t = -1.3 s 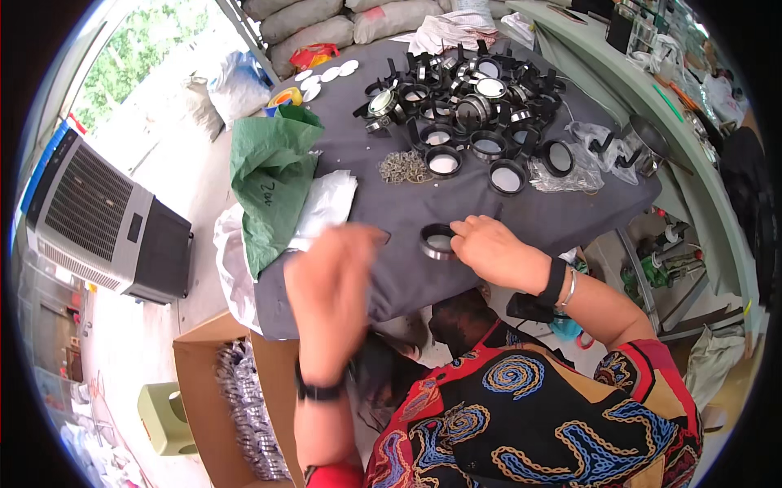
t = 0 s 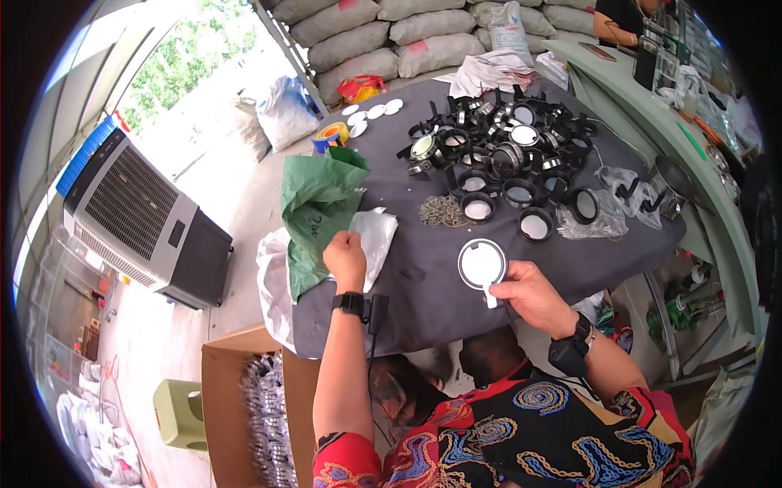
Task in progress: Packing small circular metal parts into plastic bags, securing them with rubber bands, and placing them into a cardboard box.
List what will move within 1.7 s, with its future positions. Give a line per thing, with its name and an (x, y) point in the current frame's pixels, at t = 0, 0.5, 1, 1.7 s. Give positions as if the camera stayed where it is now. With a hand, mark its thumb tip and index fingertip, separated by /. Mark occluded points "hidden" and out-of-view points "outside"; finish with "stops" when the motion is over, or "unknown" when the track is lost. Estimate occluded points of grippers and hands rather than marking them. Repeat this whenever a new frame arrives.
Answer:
round metal strainer with black rim: (481, 264) (467, 279) (506, 273) (544, 254)
small clear plastic bag: hidden (440, 268) (495, 277) (541, 253)
left hand: (355, 237)/(351, 239) (436, 259)/(442, 266) (512, 317)/(506, 320) (379, 258)/(364, 255)
right hand: (490, 290)/(482, 282) (479, 307)/(466, 290) (514, 295)/(504, 260) (561, 275)/(564, 272)

